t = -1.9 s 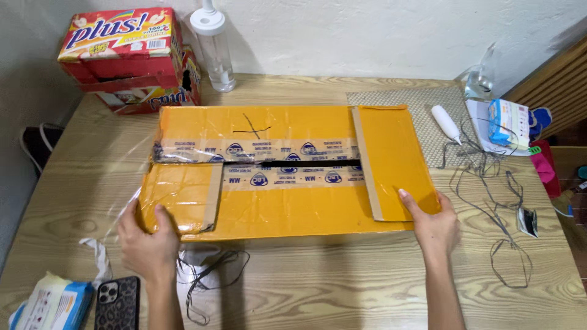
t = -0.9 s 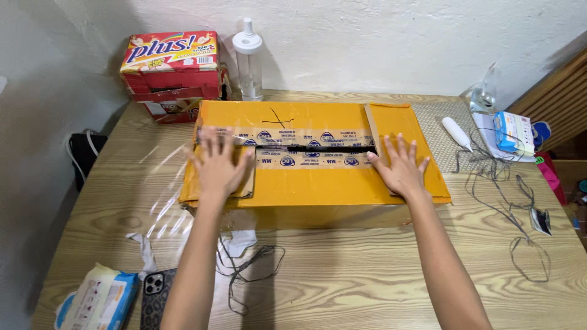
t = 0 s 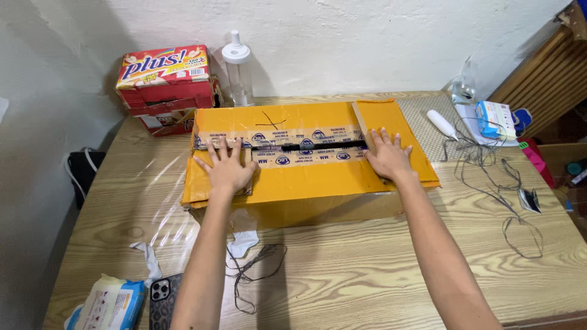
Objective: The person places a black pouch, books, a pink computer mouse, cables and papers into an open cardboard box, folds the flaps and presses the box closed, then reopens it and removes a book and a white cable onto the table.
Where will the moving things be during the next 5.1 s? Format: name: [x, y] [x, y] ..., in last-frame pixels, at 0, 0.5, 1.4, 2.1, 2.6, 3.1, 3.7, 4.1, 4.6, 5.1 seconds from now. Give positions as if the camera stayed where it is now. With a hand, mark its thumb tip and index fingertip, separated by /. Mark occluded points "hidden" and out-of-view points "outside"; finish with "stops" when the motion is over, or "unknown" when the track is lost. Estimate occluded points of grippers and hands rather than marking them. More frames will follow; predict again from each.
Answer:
cardboard box with yellow tape: [307, 160] [303, 158] [289, 163] [290, 162] [294, 161] [311, 156] [309, 148] [308, 159] stops
left hand: [255, 164]/[237, 139] [304, 163]/[299, 154] [341, 164]/[329, 153] [341, 164]/[330, 153] [312, 161]/[296, 150] [293, 134]/[281, 103] [278, 111]/[276, 74] [280, 121]/[276, 93] [277, 107]/[262, 90] [225, 107]/[191, 104]
right hand: [366, 152]/[375, 128] [393, 125]/[396, 110] [446, 150]/[445, 149] [421, 171]/[414, 165] [436, 149]/[438, 141] [377, 141]/[383, 117] [344, 113]/[351, 80] [338, 116]/[346, 95] [347, 119]/[352, 97] [376, 122]/[377, 91]

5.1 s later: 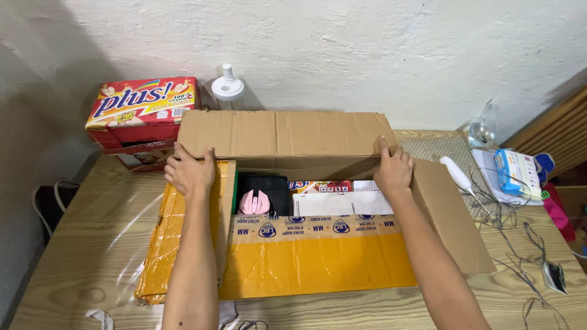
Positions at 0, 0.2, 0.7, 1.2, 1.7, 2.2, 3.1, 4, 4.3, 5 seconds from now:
cardboard box with yellow tape: [298, 209] [302, 211] [308, 232] [312, 230] [317, 229] [313, 235] [320, 234] [305, 232] [306, 231] [305, 269]
left hand: [211, 149]/[173, 144] [217, 153]/[187, 142] [240, 163]/[209, 160] [257, 188]/[225, 155] [237, 202]/[241, 172] [145, 200]/[154, 169] [177, 234]/[174, 216] [275, 225]/[268, 205] [286, 236]/[277, 205] [278, 286]/[265, 263]
right hand: [381, 170]/[384, 137] [385, 172]/[390, 141] [381, 182]/[397, 170] [347, 187]/[364, 158] [262, 244]/[272, 208] [252, 249]/[264, 224] [256, 250]/[269, 227] [350, 231]/[356, 223] [358, 224]/[365, 220] [399, 276]/[409, 269]

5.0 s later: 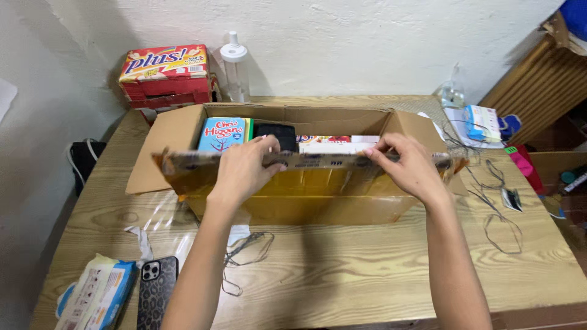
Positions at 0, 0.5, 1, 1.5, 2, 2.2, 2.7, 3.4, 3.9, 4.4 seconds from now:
cardboard box with yellow tape: [303, 163] [300, 176] [298, 178] [296, 166] [297, 157] [297, 153] [298, 150] [300, 145] stops
bunch of dark string and white tissue: [243, 248] [243, 248] [243, 248] [243, 248] [243, 248] [243, 248] [243, 248] [241, 230] [240, 236] [157, 227]
left hand: [283, 170]/[272, 153] [265, 245]/[291, 223] [277, 271]/[290, 236] [271, 213]/[261, 199] [280, 201]/[268, 191] [278, 194]/[267, 183] [275, 196]/[264, 178] [240, 237]/[229, 232] [237, 242]/[237, 236] [159, 237]/[157, 232]
right hand: [370, 152]/[379, 154] [352, 229]/[357, 186] [336, 233]/[348, 193] [342, 214]/[346, 199] [343, 200]/[349, 184] [340, 195]/[346, 179] [340, 199]/[345, 177] [270, 222]/[263, 207] [252, 196]/[257, 171] [251, 190]/[261, 177]

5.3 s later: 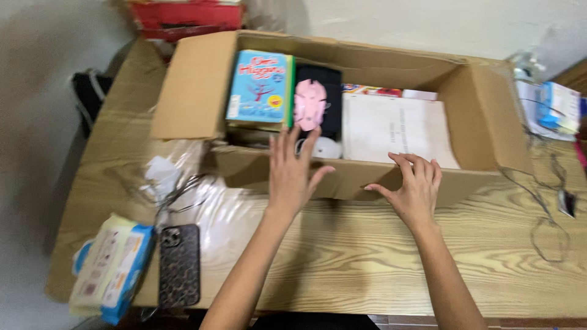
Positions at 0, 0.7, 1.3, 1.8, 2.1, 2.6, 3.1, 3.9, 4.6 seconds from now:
cardboard box with yellow tape: [349, 119] [346, 122] [353, 149] [345, 138] [344, 138] [351, 163] [373, 188] [382, 179] [386, 160]
left hand: [332, 167]/[315, 128] [358, 193]/[354, 178] [327, 176]/[319, 161] [309, 173]/[255, 166] [303, 174]/[256, 164] [297, 182]/[255, 164] [306, 170]/[280, 138] [318, 132]/[306, 94] [330, 138]/[303, 112]
right hand: [368, 188]/[392, 157] [411, 201]/[430, 191] [410, 186]/[417, 176] [401, 94]/[409, 81] [407, 94]/[411, 92] [429, 126]/[428, 119] [468, 175]/[468, 160] [452, 160]/[465, 156] [443, 137]/[456, 126]

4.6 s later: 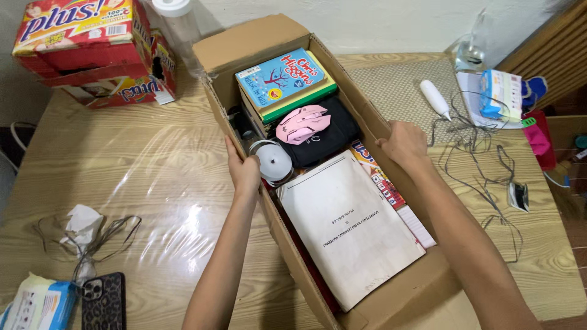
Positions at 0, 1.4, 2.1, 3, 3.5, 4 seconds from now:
cardboard box with yellow tape: [321, 174] [384, 177] stops
white paper booklet: [349, 227] [349, 227] [349, 227] [391, 222] stops
left hand: [254, 160]/[225, 137] [317, 144]/[292, 113] [316, 155]/[295, 121] [317, 154]/[296, 121] [322, 155]/[321, 126] [322, 154]/[322, 128]
right hand: [377, 142]/[389, 129] [420, 154]/[427, 135] [410, 164]/[419, 157] [394, 181]/[407, 178] [398, 182]/[413, 165] [389, 182]/[404, 166]

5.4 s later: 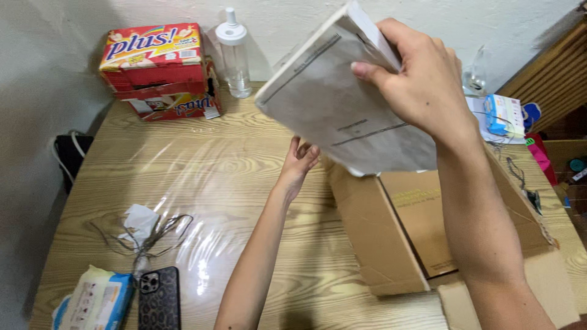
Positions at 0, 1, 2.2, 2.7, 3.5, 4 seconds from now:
white paper booklet: [353, 105] [262, 196] [259, 191] stops
left hand: [316, 146]/[304, 137] [243, 200]/[243, 208] [260, 201]/[252, 186] [283, 176]/[272, 159] [404, 161]/[400, 143] [395, 178]/[389, 165]
right hand: [356, 69]/[369, 42] [286, 163]/[287, 159] [270, 206]/[272, 192] [289, 181]/[290, 165] [422, 146]/[423, 138] [423, 171]/[428, 165]

